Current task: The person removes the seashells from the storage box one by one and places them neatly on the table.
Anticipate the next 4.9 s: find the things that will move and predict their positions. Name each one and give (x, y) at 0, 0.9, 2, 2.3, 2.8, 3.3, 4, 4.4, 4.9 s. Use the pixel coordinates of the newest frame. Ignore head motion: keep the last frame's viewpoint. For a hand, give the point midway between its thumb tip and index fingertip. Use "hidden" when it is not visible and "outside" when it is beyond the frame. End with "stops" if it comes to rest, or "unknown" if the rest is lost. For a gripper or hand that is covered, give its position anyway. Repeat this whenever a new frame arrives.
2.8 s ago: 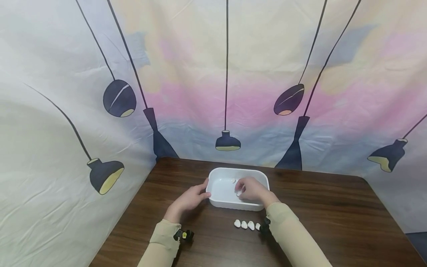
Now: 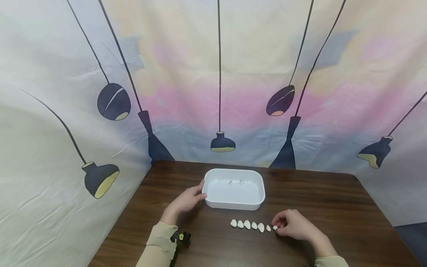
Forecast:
right hand: (270, 231) (269, 232) (257, 204) (236, 189) (226, 184) (227, 185) (226, 187) stops

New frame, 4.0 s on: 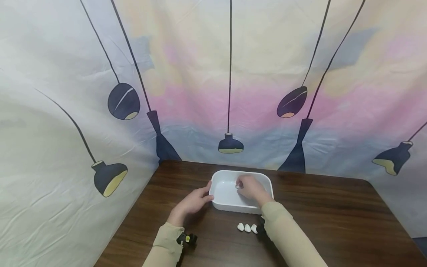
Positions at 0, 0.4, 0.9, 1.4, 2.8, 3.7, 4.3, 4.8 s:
small white seashell: (238, 186) (238, 186) (238, 186) (238, 185) (287, 218) (292, 233) stops
right hand: (233, 189) (232, 190) (232, 191) (233, 187) (279, 219) (285, 237) stops

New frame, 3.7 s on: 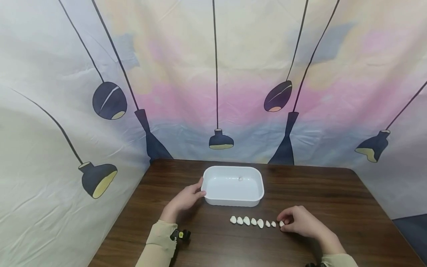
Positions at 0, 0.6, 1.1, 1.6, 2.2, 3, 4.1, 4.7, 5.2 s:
right hand: (275, 227) (277, 227) (276, 228) (274, 228) (264, 203) (235, 182) (232, 187) (232, 186) (228, 183)

